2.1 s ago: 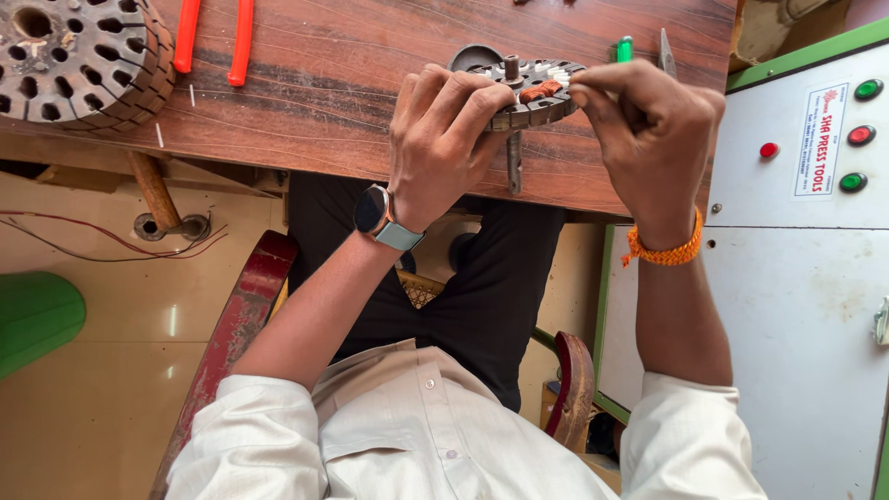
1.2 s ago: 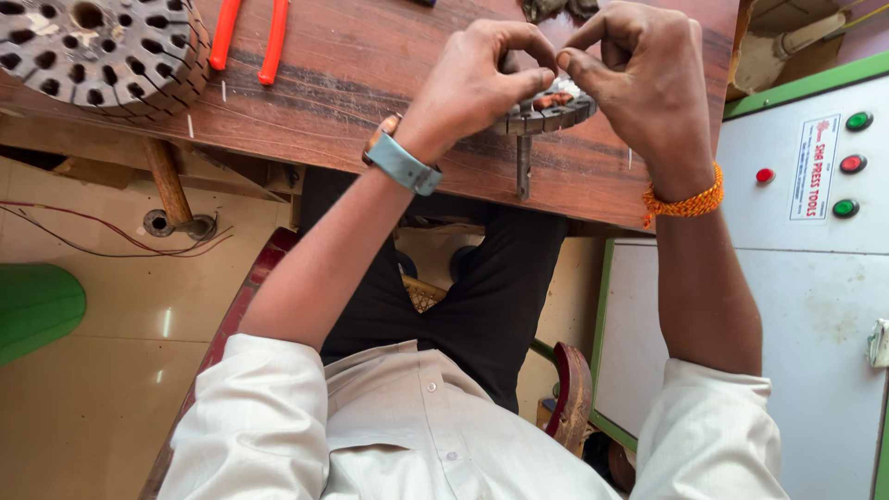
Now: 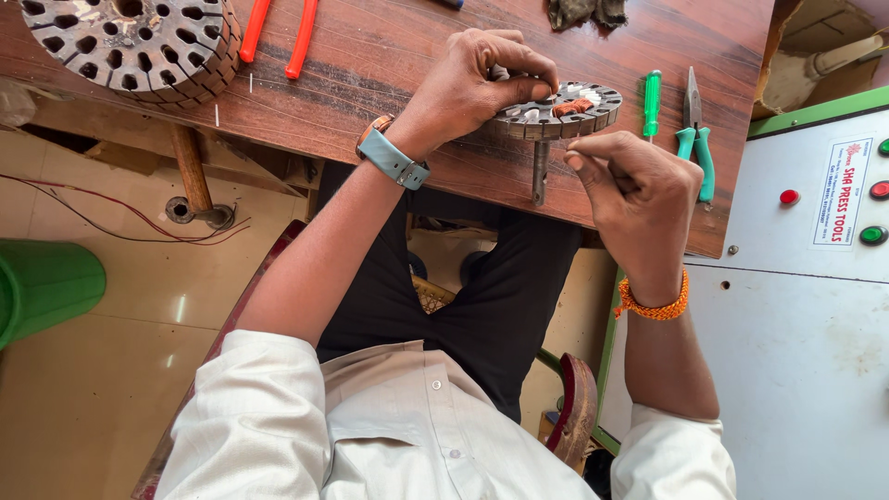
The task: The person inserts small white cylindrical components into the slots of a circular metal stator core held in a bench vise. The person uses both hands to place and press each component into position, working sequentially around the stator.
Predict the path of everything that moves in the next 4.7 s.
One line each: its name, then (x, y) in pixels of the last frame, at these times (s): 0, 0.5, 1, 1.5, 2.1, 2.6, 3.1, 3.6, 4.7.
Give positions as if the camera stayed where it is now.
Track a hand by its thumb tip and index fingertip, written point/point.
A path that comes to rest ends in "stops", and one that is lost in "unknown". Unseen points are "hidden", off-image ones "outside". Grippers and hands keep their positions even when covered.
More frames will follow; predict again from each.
left hand: (560, 88)/(568, 69) (549, 94)/(552, 78) (525, 145)/(532, 101) (535, 139)/(529, 106) (540, 144)/(529, 106) (551, 98)/(523, 103) (560, 85)/(559, 75) (547, 94)/(554, 89) (552, 140)/(557, 78)
right hand: (570, 154)/(576, 147) (542, 200)/(540, 192) (588, 200)/(581, 193) (623, 128)/(630, 132) (616, 100)/(621, 104) (566, 60)/(579, 52) (577, 85)/(592, 86) (574, 154)/(584, 143) (573, 193)/(571, 190)

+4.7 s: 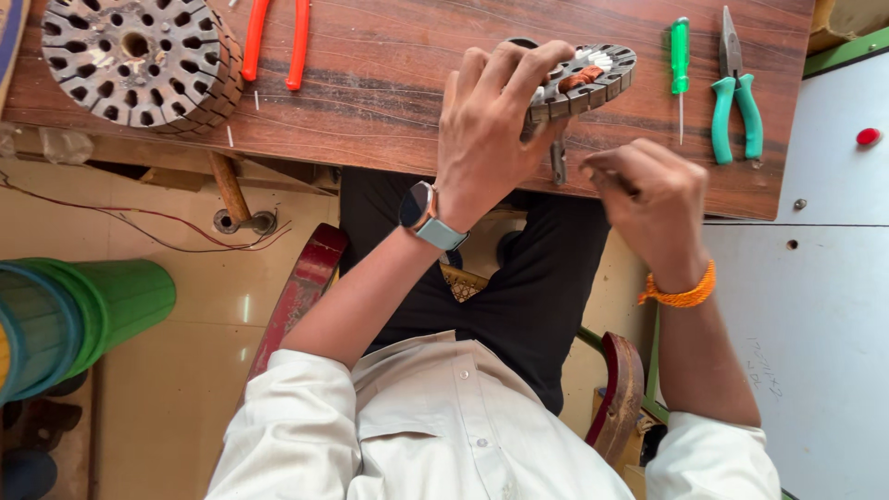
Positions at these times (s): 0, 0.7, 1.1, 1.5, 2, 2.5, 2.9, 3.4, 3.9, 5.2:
left hand: (566, 114)/(562, 47) (555, 115)/(547, 83) (550, 107)/(544, 76) (556, 102)/(552, 71) (548, 105)/(544, 73) (554, 110)/(544, 77) (550, 113)/(543, 80) (548, 116)/(546, 80) (588, 49)/(562, 37) (565, 67)/(574, 53)
right hand: (595, 166)/(593, 163) (624, 80)/(635, 81) (608, 29)/(621, 31) (629, 49)/(639, 50) (629, 60)/(644, 55) (612, 24)/(632, 18) (593, 34)/(610, 23) (584, 11)/outside (577, 15)/(590, 1) (598, 113)/(595, 102)

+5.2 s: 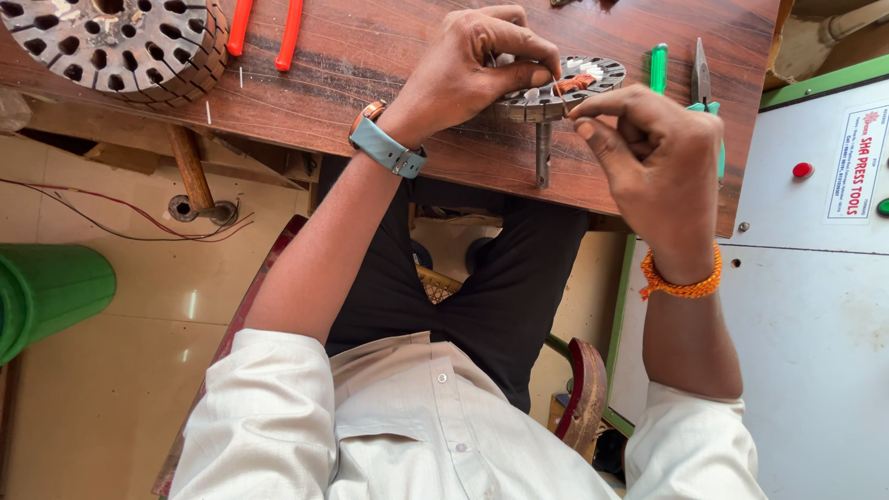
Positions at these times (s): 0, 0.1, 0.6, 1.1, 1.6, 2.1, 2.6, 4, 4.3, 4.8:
slotted stator core with shaft and copper coil: (551, 87) (550, 87) (562, 89) (552, 93) (544, 95) (547, 92) (535, 95) (546, 95) stops
left hand: (558, 76)/(567, 64) (555, 80)/(564, 67) (568, 146)/(565, 54) (538, 118)/(543, 77) (525, 125)/(528, 81) (553, 104)/(529, 73) (557, 77)/(563, 57) (527, 123)/(533, 82) (529, 124)/(538, 85) (532, 129)/(541, 87)
right hand: (588, 123)/(587, 112) (581, 128)/(577, 119) (579, 170)/(575, 163) (616, 112)/(622, 110) (584, 56)/(593, 52) (562, 34)/(571, 20) (574, 90)/(582, 90) (613, 112)/(621, 111) (604, 75)/(612, 73) (571, 54)/(582, 43)

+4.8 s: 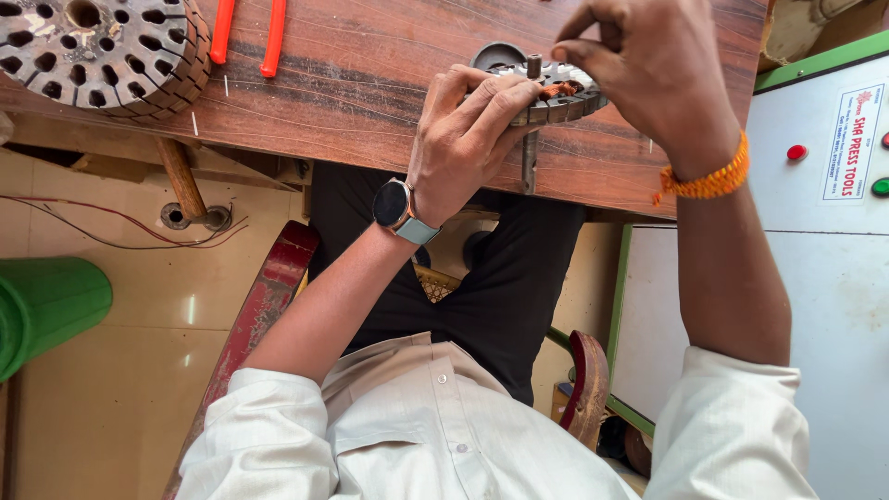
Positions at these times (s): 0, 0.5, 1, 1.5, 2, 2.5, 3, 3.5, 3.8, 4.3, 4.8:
left hand: (525, 125)/(533, 83) (570, 63)/(538, 44) (547, 69)/(558, 54) (551, 76)/(560, 63) (541, 75)/(553, 61) (532, 115)/(538, 75) (520, 121)/(527, 75) (534, 143)/(523, 88) (575, 67)/(525, 44) (528, 70)/(538, 58) (538, 75)/(547, 60)
right hand: (562, 48)/(573, 36) (572, 26)/(580, 17) (571, 98)/(568, 87) (563, 123)/(570, 115) (549, 159)/(543, 155) (604, 147)/(610, 141) (579, 102)/(597, 99) (569, 45)/(580, 44) (564, 26)/(595, 23) (575, 133)/(578, 123) (560, 141)/(555, 133)

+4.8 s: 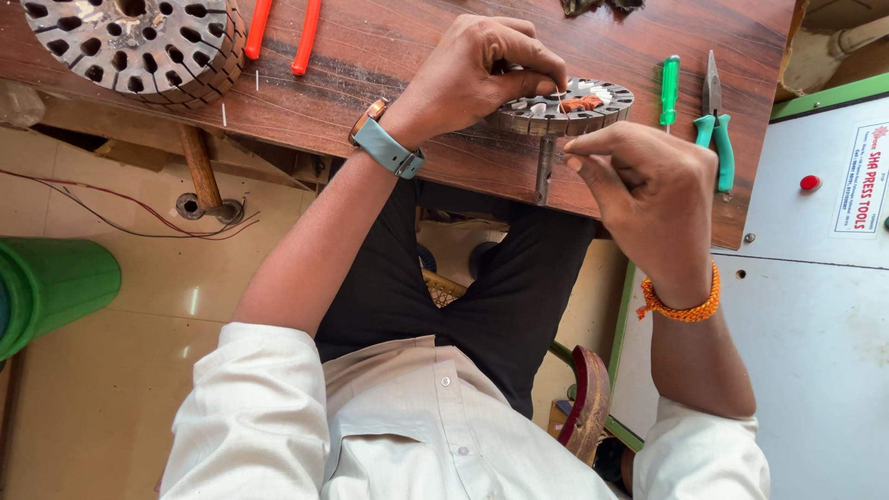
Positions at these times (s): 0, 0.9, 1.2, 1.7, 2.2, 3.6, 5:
left hand: (559, 88)/(569, 74) (536, 127)/(542, 94) (537, 130)/(542, 98) (562, 150)/(543, 100) (575, 75)/(575, 69) (550, 136)/(551, 99) (552, 139)/(550, 97)
right hand: (577, 154)/(573, 146) (657, 151)/(660, 159) (641, 114)/(656, 117) (594, 12)/(602, 8) (592, 53)/(601, 48) (640, 170)/(642, 175) (606, 42)/(626, 46)

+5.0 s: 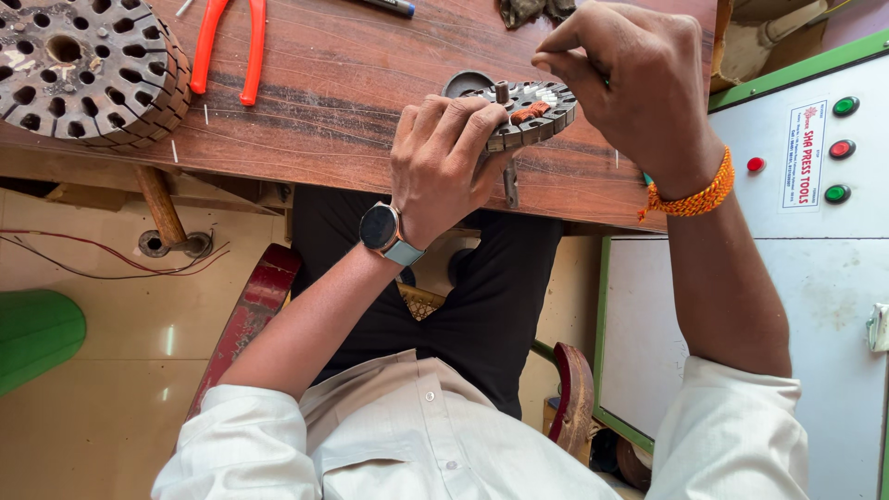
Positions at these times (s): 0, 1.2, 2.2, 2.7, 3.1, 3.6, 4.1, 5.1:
thin copper wire: hidden (526, 122) hidden hidden hidden hidden hidden (522, 149)
left hand: (507, 146)/(498, 107) (515, 95)/(524, 82) (519, 147)/(525, 80) (495, 142)/(498, 107) (500, 144)/(499, 110) (524, 134)/(492, 109) (517, 108)/(523, 94) (512, 126)/(519, 111)
right hand: (543, 53)/(562, 56) (541, 134)/(548, 125) (566, 186)/(561, 180) (578, 119)/(584, 119) (573, 89)/(580, 92) (519, 60)/(532, 53) (538, 96)/(552, 92) (521, 173)/(531, 178)

